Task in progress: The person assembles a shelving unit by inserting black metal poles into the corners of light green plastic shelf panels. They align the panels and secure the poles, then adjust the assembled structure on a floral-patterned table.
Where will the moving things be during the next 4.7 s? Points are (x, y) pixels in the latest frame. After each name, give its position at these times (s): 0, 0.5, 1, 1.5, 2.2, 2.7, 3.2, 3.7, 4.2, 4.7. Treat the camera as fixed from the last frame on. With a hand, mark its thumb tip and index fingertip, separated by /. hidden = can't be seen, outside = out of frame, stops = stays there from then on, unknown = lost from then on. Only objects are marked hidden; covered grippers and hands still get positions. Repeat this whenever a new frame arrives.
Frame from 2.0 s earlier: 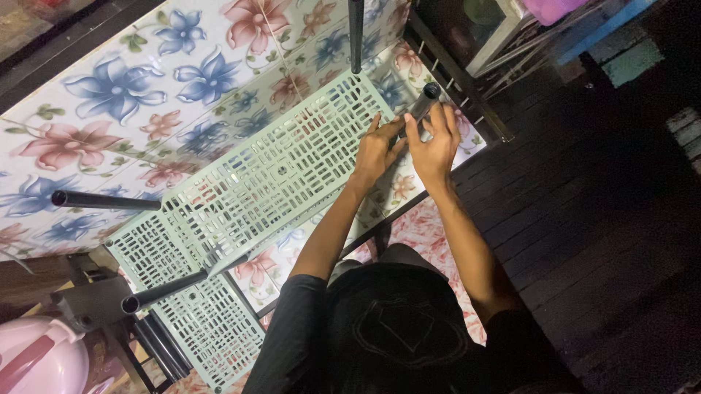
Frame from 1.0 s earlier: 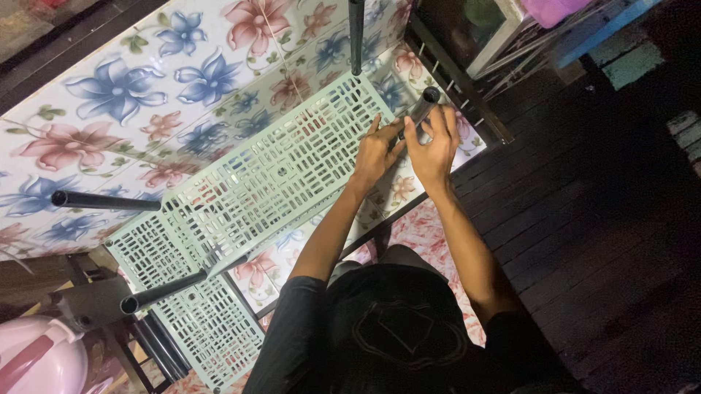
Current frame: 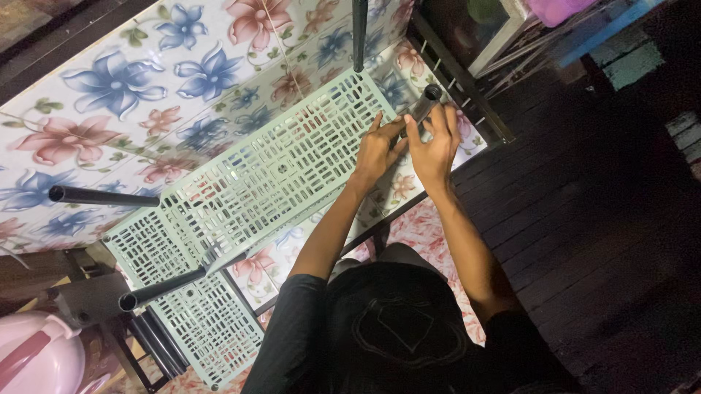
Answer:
right hand: (405, 118)/(421, 108) (405, 121)/(424, 105) (407, 120)/(423, 108) (405, 122)/(423, 110) (411, 120)/(429, 98) (411, 120)/(434, 96) (408, 120)/(429, 95) (408, 120)/(426, 96) (410, 116)/(432, 91) (410, 113)/(438, 83)

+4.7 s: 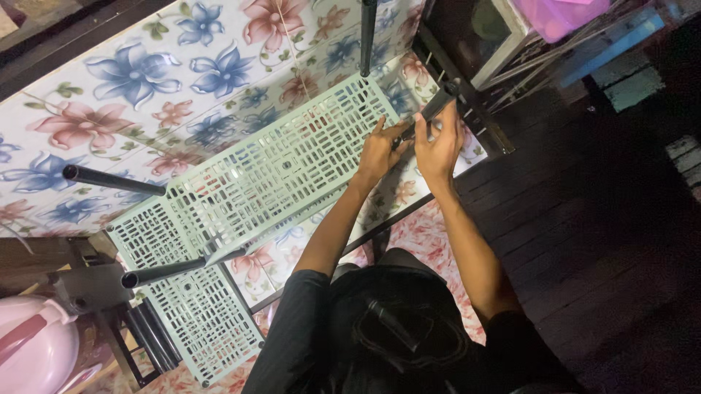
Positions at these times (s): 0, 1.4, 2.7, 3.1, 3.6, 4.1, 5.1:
black metal pole: (425, 116) (242, 261) (161, 333) (158, 334) (163, 337) stops
black metal pole: (164, 271) (164, 271) (164, 271) (164, 271) (164, 271) (164, 271) (166, 289)
left hand: (410, 144)/(409, 123) (256, 307)/(246, 298) (181, 357)/(165, 374) (188, 348)/(167, 365) (185, 347)/(164, 363) (186, 322)/(161, 314) (179, 299)/(159, 291)
right hand: (418, 116)/(447, 87) (235, 248)/(230, 218) (173, 302)/(146, 294) (170, 306)/(145, 309) (177, 310)/(152, 310) (165, 339)/(138, 331) (182, 308)/(175, 287)

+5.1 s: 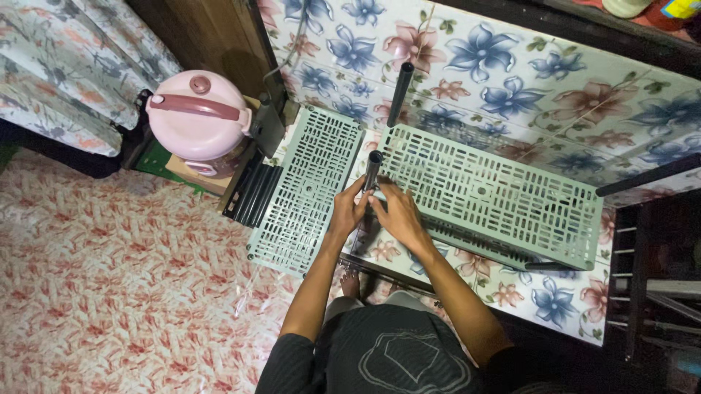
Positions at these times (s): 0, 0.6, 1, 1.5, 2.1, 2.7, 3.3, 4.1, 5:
right hand: (372, 199)/(378, 182) (367, 188)/(374, 186) (368, 189)/(375, 188) (364, 186)/(374, 181) (361, 189)/(373, 179) (363, 187)/(374, 183) (366, 190)/(375, 192) (366, 187)/(373, 176) (359, 194)/(372, 179)

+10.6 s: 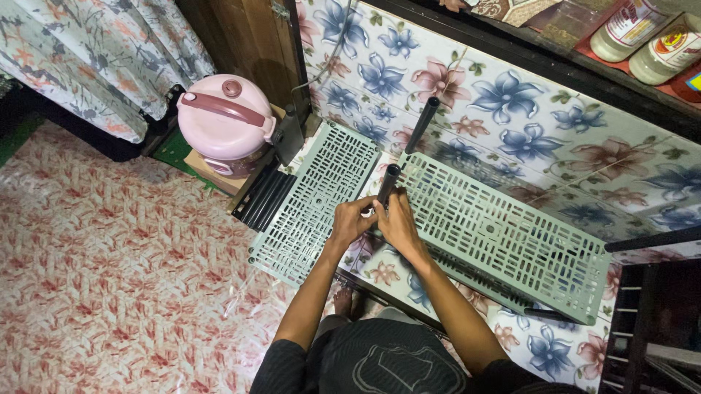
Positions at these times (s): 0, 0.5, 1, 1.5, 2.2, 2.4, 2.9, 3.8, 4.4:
black metal pole: (386, 190) (384, 192) (386, 195) (386, 195) (383, 192) (382, 192) (384, 193) (314, 188) (275, 194)
left hand: (379, 213)/(377, 196) (378, 212)/(377, 197) (379, 213)/(377, 198) (378, 213)/(375, 198) (378, 214)/(376, 198) (377, 212)/(376, 198) (377, 211)/(375, 198) (310, 231)/(306, 225) (286, 217)/(259, 219)
right hand: (377, 203)/(385, 180) (375, 202)/(384, 187) (377, 203)/(385, 184) (374, 204)/(387, 193) (375, 203)/(384, 191) (372, 206)/(384, 194) (374, 203)/(386, 195) (313, 192)/(334, 149) (302, 189)/(299, 164)

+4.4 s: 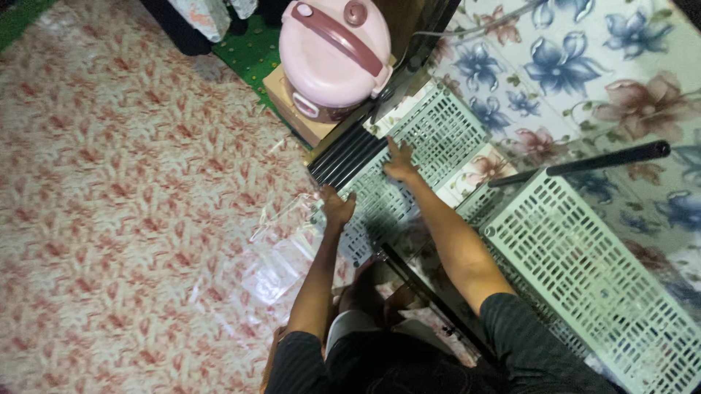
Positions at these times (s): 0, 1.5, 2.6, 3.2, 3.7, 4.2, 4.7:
black metal pole: (359, 166) (391, 181) stops
left hand: (357, 190)/(324, 181) (575, 185)/(572, 147) (564, 179)/(568, 160) stops
right hand: (383, 163)/(389, 132) (594, 183)/(634, 164) (607, 161)/(614, 168) (598, 160)/(612, 168) (601, 161)/(617, 160) (603, 163)/(623, 163) (613, 161)/(638, 150)

